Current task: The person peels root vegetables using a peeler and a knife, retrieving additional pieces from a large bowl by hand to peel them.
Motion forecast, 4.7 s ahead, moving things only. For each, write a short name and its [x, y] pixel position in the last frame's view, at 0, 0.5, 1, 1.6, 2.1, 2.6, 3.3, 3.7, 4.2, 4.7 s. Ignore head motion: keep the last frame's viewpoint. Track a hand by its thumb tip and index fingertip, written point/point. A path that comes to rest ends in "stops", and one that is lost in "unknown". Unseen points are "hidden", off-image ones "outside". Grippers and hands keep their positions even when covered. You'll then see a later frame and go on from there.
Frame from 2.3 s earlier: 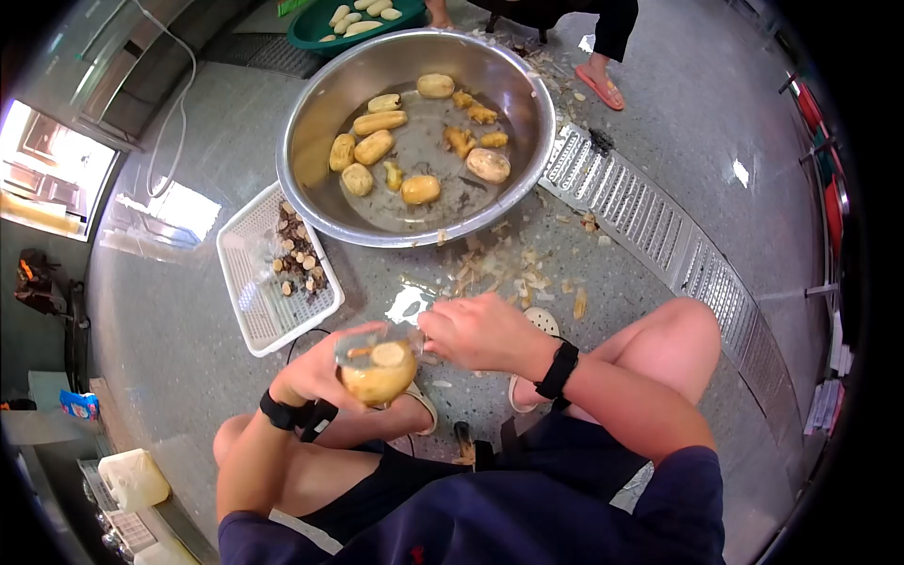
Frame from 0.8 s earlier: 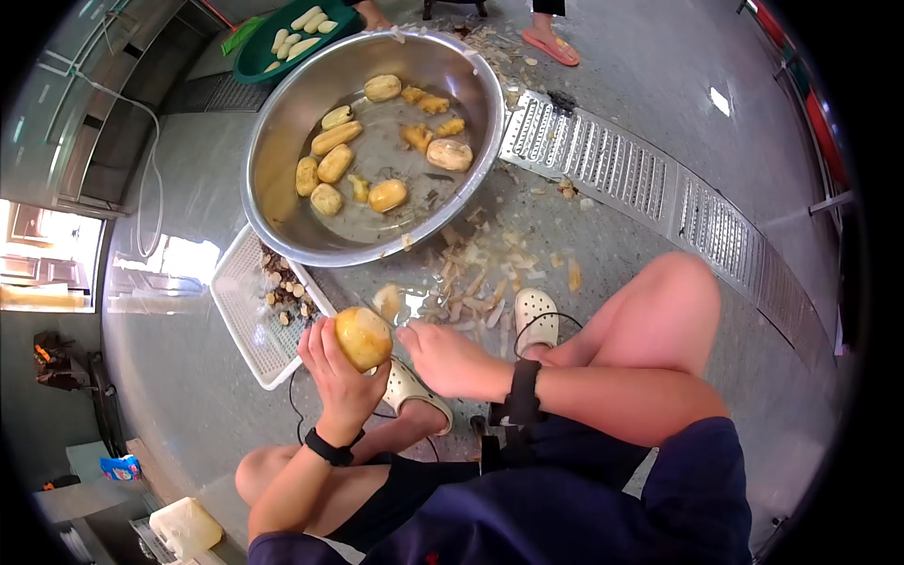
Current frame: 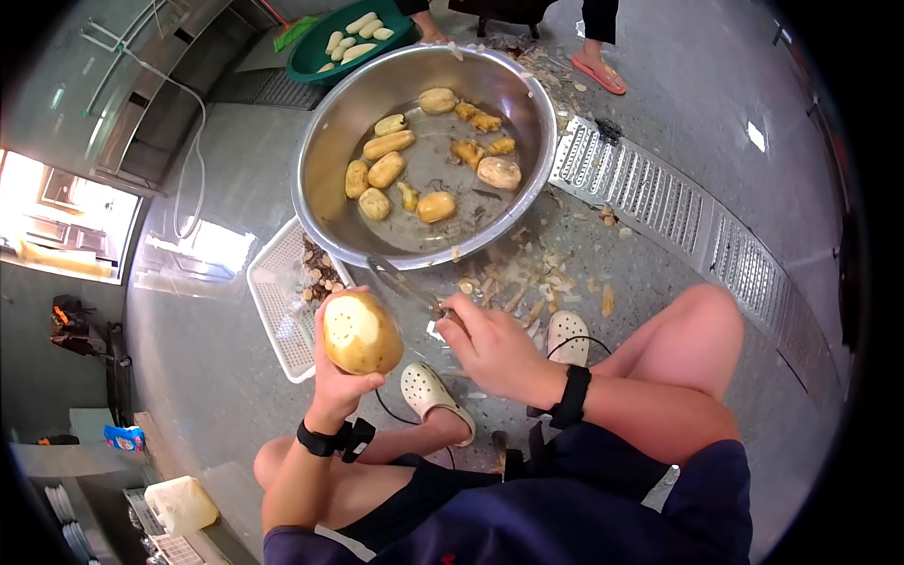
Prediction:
pale yellow lotus root piece: [362, 333] [400, 329] [385, 324] [381, 333] [385, 336] [351, 326] [397, 336] [402, 341] [416, 347] [382, 333]
metal peeler with wooden handle: [417, 294] [435, 289] [405, 294] [410, 317] [419, 323] [440, 293] [402, 339] [426, 330] [446, 336] [441, 297]
left hand: [388, 381]/[343, 287] [430, 368]/[379, 291] [425, 358]/[359, 292] [416, 358]/[348, 304] [419, 362]/[353, 308] [375, 370]/[316, 289] [407, 377]/[391, 302] [426, 366]/[392, 313] [439, 367]/[410, 329] [389, 376]/[368, 300]
right hand: [443, 324]/[452, 319] [436, 318]/[447, 339] [429, 323]/[444, 309] [436, 341]/[446, 345] [437, 339]/[446, 348] [456, 310]/[464, 328] [432, 355]/[447, 338] [445, 349]/[459, 350] [458, 349]/[468, 359] [460, 321]/[467, 326]

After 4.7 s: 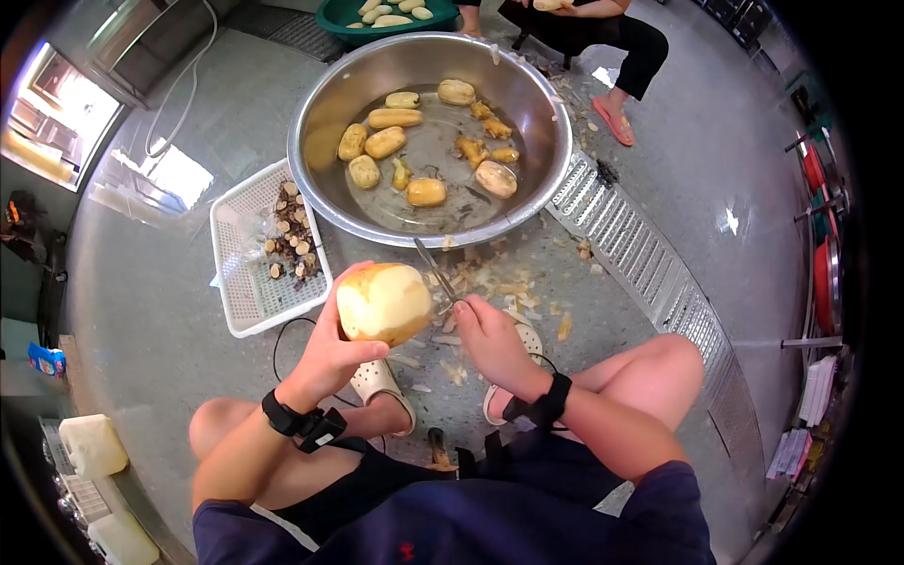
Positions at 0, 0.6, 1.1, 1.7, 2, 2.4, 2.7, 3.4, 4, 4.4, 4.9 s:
pale yellow lotus root piece: [384, 304] [385, 303] [395, 309] [385, 317] [394, 324] [390, 316] [388, 331] [408, 311] [393, 312] [385, 317] [401, 324]
metal peeler with wooden handle: [442, 281] [437, 309] [407, 326] [426, 308] [429, 307] [440, 301] [412, 320] [466, 253] [411, 319] [412, 306] [426, 303]
left hand: [389, 352]/[371, 265] [382, 335]/[373, 275] [402, 350]/[397, 294] [399, 356]/[390, 291] [410, 363]/[392, 295] [402, 364]/[385, 281] [402, 372]/[393, 298] [418, 366]/[391, 279] [408, 346]/[379, 283] [394, 345]/[369, 293] [408, 348]/[389, 297]
right hand: [458, 310]/[459, 316] [458, 318]/[471, 324] [436, 346]/[452, 330] [449, 330]/[459, 326] [448, 328]/[454, 330] [458, 321]/[465, 325] [439, 342]/[451, 339] [460, 288]/[443, 301] [438, 342]/[452, 321] [437, 333]/[457, 342] [445, 323]/[450, 343]

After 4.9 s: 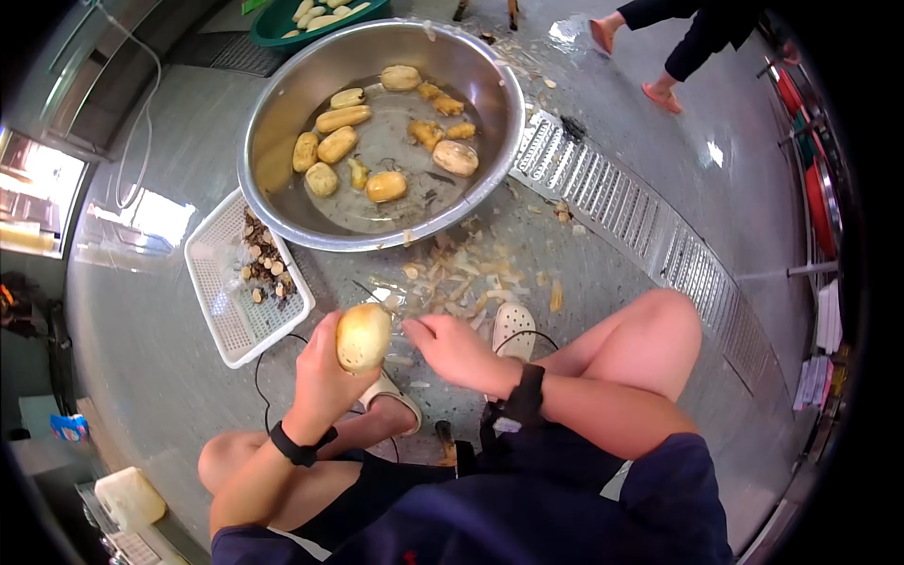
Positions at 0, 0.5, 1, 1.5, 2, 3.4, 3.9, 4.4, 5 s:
pale yellow lotus root piece: [363, 336] [370, 338] [314, 325] [318, 325] [332, 314] [314, 320] [377, 338] [343, 313] [344, 330]
metal peeler with wooden handle: [387, 309] [387, 299] [372, 304] [397, 274] [383, 290] [399, 271] [407, 242] [365, 340] [371, 319]
left hand: [377, 358]/[345, 312] [389, 362]/[350, 310] [344, 349]/[286, 290] [350, 356]/[278, 295] [346, 345]/[304, 295] [254, 309]/[323, 292] [400, 369]/[362, 296] [362, 351]/[322, 285] [363, 349]/[321, 293]
right hand: [408, 327]/[421, 345] [411, 317]/[423, 333] [401, 327]/[412, 318] [415, 305]/[422, 313] [406, 315]/[414, 323] [417, 310]/[420, 300] [401, 300]/[396, 295] [396, 360]/[421, 346] [397, 339]/[426, 329]

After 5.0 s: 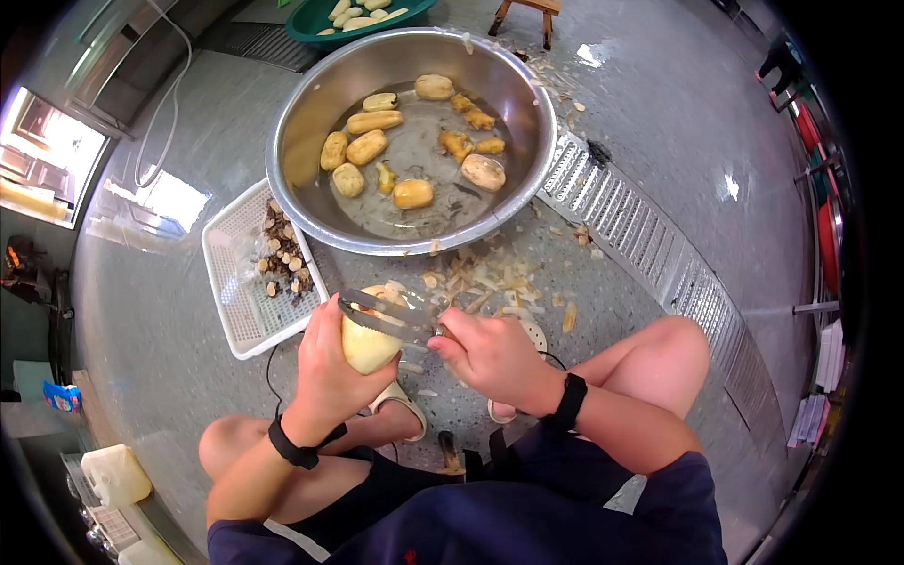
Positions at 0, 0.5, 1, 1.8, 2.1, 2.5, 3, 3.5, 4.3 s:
pale yellow lotus root piece: [373, 332] [375, 336] [382, 338] [394, 335] [373, 332] [384, 335] [387, 341] [371, 334] [379, 328]
metal peeler with wooden handle: [403, 323] [450, 268] [404, 347] [411, 308] [437, 294] [402, 345] [411, 317] [451, 294] [400, 336]
left hand: [389, 353]/[355, 293] [393, 360]/[355, 300] [398, 368]/[369, 302] [402, 355]/[374, 305] [391, 354]/[354, 296] [393, 363]/[362, 301] [396, 358]/[365, 305] [386, 364]/[357, 303] [390, 355]/[366, 300]
right hand: [428, 346]/[455, 338] [460, 292]/[478, 301] [432, 362]/[460, 349] [435, 327]/[455, 329] [454, 309]/[472, 313] [427, 366]/[454, 349] [435, 341]/[453, 330] [468, 309]/[483, 320] [428, 358]/[452, 349]

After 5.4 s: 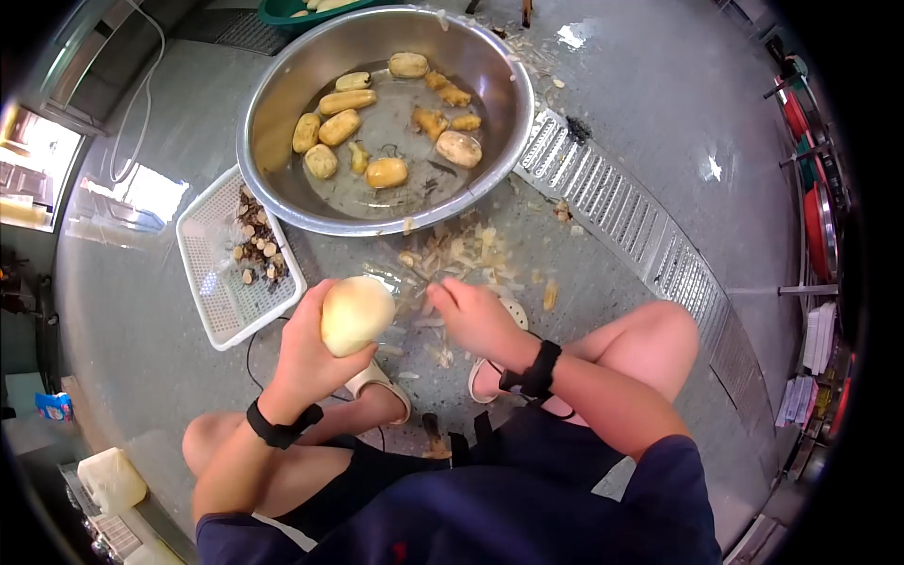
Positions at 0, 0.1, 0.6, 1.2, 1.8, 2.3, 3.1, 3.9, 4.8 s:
pale yellow lotus root piece: [356, 314] [360, 318] [370, 321] [371, 320] [354, 313] [367, 357] [363, 355] [355, 329] [350, 332]
metal peeler with wooden handle: [414, 298] [422, 253] [394, 249] [397, 255] [380, 300] [413, 255] [426, 249] [386, 314] [381, 313]
left hand: [369, 347]/[342, 284] [372, 347]/[346, 286] [378, 350]/[349, 279] [387, 362]/[352, 279] [341, 325]/[351, 281] [350, 373]/[367, 310] [337, 362]/[362, 305] [327, 333]/[353, 292] [316, 339]/[347, 297]
right hand: [428, 293]/[445, 305] [416, 288]/[430, 293] [384, 316]/[383, 285] [398, 308]/[396, 290] [414, 319]/[418, 293] [437, 273]/[446, 264] [445, 273]/[456, 268] [417, 325]/[430, 310] [416, 322]/[428, 308]

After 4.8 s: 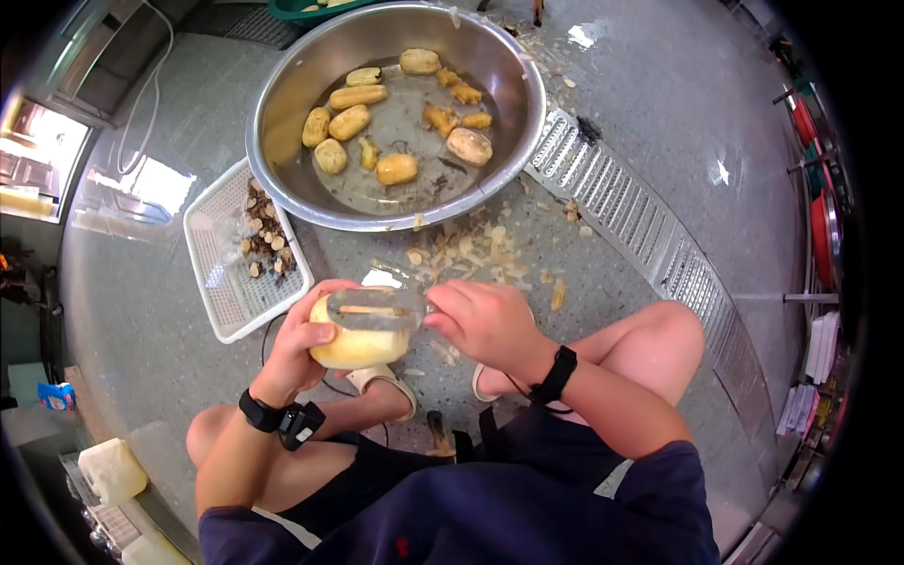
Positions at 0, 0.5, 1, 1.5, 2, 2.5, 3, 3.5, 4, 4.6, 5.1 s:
pale yellow lotus root piece: [360, 329] [375, 333] [357, 294] [392, 299] [353, 289] [367, 310] [393, 326] [362, 315] [361, 320] [364, 326] [368, 338]
metal peeler with wooden handle: [391, 311] [427, 256] [416, 249] [447, 205] [373, 288] [390, 291] [420, 277] [390, 335] [389, 321] [386, 308] [387, 305]
left hand: [326, 336]/[358, 293] [378, 373]/[353, 273] [354, 313]/[311, 248] [387, 351]/[363, 248] [377, 326]/[344, 249] [379, 316]/[373, 292] [404, 356]/[383, 292] [373, 373]/[341, 261] [375, 374]/[311, 247] [375, 375]/[314, 248] [381, 387]/[316, 250]
right hand: [426, 320]/[439, 306] [428, 302]/[420, 290] [407, 304]/[395, 296] [436, 253]/[415, 250] [412, 313]/[414, 278] [418, 314]/[423, 301] [440, 298]/[443, 302] [432, 348]/[434, 321] [426, 336]/[430, 321] [425, 326]/[431, 319] [430, 312]/[432, 308]

